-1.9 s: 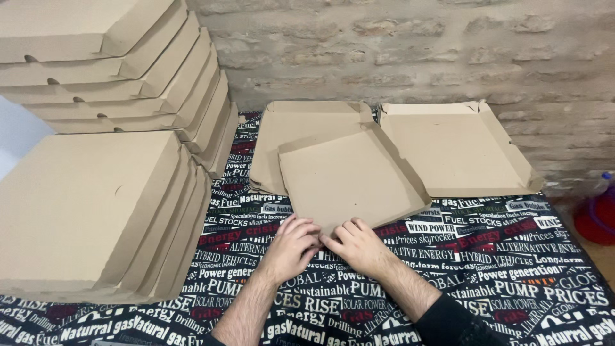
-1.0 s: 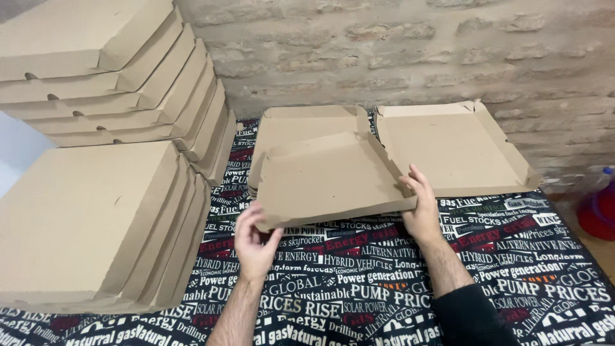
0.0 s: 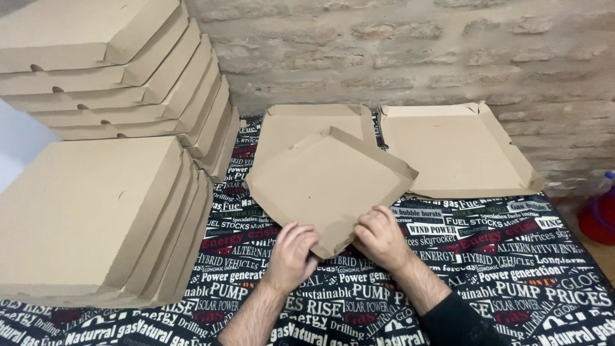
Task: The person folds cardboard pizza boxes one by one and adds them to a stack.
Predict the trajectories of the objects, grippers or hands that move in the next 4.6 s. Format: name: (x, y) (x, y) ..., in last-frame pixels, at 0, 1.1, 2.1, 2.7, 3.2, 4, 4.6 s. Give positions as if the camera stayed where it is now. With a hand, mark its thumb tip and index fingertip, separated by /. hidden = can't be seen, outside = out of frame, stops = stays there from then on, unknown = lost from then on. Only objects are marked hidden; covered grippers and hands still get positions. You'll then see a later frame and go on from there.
unfolded brown pizza box lid: (332, 188) (369, 168) (357, 180) (344, 182) (376, 180) (358, 186) (343, 182)
left hand: (323, 257)/(321, 243) (316, 238)/(309, 212) (306, 243)/(304, 249) (271, 218)/(260, 239) (325, 249)/(319, 227) (321, 255)/(327, 247) (296, 235)/(301, 233)
right hand: (350, 233)/(356, 229) (360, 219)/(350, 214) (331, 254)/(331, 253) (408, 200)/(424, 175) (349, 225)/(337, 221) (337, 241)/(327, 234) (346, 231)/(343, 228)

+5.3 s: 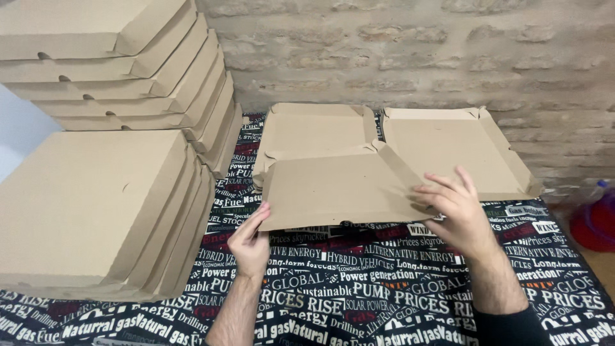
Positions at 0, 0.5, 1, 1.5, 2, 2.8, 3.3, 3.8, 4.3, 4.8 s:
unfolded brown pizza box lid: (341, 190) (345, 196) (474, 142) (456, 153) (455, 153) (455, 155) (405, 157) stops
brown pizza box lid: (93, 205) (93, 205) (93, 205) (93, 205) (93, 205) (93, 205) (93, 205) (93, 205) (64, 195) (93, 215)
left hand: (267, 226)/(271, 213) (258, 213)/(234, 198) (267, 214)/(256, 201) (268, 213)/(259, 203) (269, 214)/(263, 207) (276, 218)/(277, 215) (211, 259)/(211, 256) (86, 296)/(57, 282) (72, 260)/outside (107, 261)/(96, 260)
right hand: (418, 210)/(419, 199) (415, 223)/(411, 189) (469, 168)/(458, 157) (451, 197)/(436, 184) (459, 202)/(435, 185) (402, 214)/(401, 198) (410, 214)/(407, 196) (401, 207)/(400, 193) stops

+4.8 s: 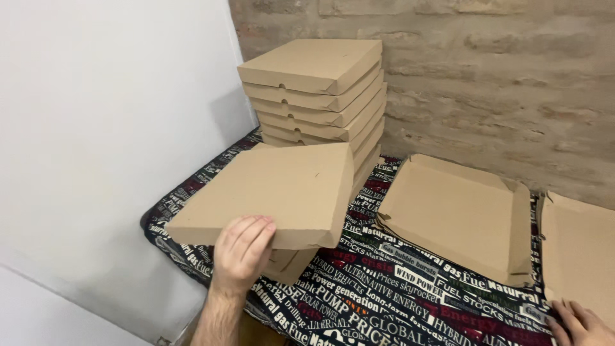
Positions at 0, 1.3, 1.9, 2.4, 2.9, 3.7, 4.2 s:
brown pizza box lid: (269, 192) (447, 250) (448, 243) (451, 241) (574, 210) outside outside
brown pizza box base tray: hidden hidden hidden hidden (416, 267) (446, 245) (465, 242)
left hand: (273, 228)/(272, 224) (385, 238)/(376, 229) (377, 235)/(371, 220) (374, 232)/(373, 220) (373, 236)/(380, 222) (440, 301)/(438, 301) (438, 320)/(438, 276)
right hand: (544, 318)/(548, 297) (523, 290)/(523, 295) (524, 290)/(524, 292) (533, 292)/(535, 293) outside (538, 320)/(534, 283) (465, 297)/(459, 289)

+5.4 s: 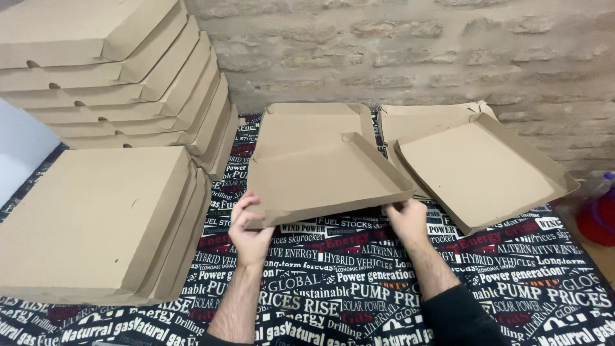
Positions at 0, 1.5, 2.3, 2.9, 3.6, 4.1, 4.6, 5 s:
brown pizza box base tray: (325, 180) (341, 175) (330, 176) (318, 181) (327, 184) (361, 178) (347, 183) (357, 156)
left hand: (281, 215)/(266, 221) (320, 241)/(318, 237) (319, 246)/(318, 239) (264, 213)/(250, 221) (259, 206)/(258, 192) (320, 240)/(321, 231) (303, 230)/(306, 230) (295, 222)/(279, 205)
right hand: (385, 205)/(386, 206) (338, 229)/(324, 225) (339, 227)/(337, 224) (368, 209)/(374, 206) (359, 226)/(349, 227) (350, 225)/(333, 223) (366, 217)/(356, 212) (370, 152)/(363, 141)

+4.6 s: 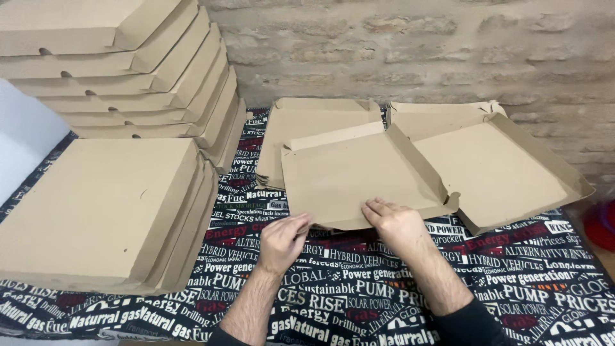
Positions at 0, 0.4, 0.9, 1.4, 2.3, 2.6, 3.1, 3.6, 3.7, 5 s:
brown pizza box lid: (494, 172) (494, 172) (494, 172) (494, 172) (421, 119) (358, 173) (367, 172) (363, 170) (360, 169) (357, 175)
brown pizza box base tray: (363, 178) (378, 151) (312, 142) (319, 119) stops
left hand: (309, 225)/(312, 225) (300, 217)/(285, 200) (319, 230)/(316, 233) (319, 231)/(315, 234) (318, 228)/(310, 217) (320, 229)/(311, 212) (317, 234)/(317, 229) (309, 224)/(303, 229) (301, 219)/(296, 221) (336, 243)/(333, 236)
right hand: (373, 214)/(362, 209) (380, 149)/(373, 137) (320, 187)/(308, 175) (310, 184)/(309, 175) (410, 174)/(403, 171) (370, 221)/(369, 220) (341, 232)/(329, 224) (341, 244)/(339, 242) (347, 238)/(352, 239) (340, 231)/(335, 229)

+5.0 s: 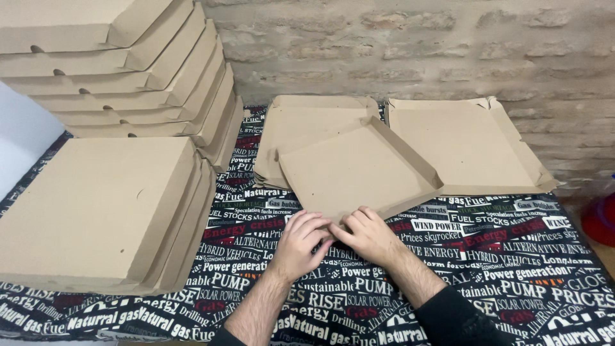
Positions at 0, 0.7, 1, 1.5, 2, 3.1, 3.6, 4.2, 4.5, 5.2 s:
brown pizza box lid: (356, 173) (343, 170) (340, 171) (336, 161) (340, 172) (332, 173) (332, 183) (363, 179) (360, 178) (346, 178)
left hand: (335, 241)/(331, 234) (299, 221)/(299, 218) (287, 214)/(281, 214) (267, 209)/(238, 196) (338, 247)/(331, 228) (279, 216)/(279, 213) (267, 214)/(250, 203) (334, 245)/(328, 238) (329, 241)/(323, 240) (287, 217)/(289, 215)
right hand: (338, 229)/(334, 227) (343, 235)/(347, 235) (386, 205)/(391, 200) (406, 189)/(409, 185) (342, 227)/(334, 228) (369, 208)/(371, 212) (405, 195)/(408, 182) (329, 240)/(332, 231) (342, 227)/(341, 225) (346, 241)/(349, 238)

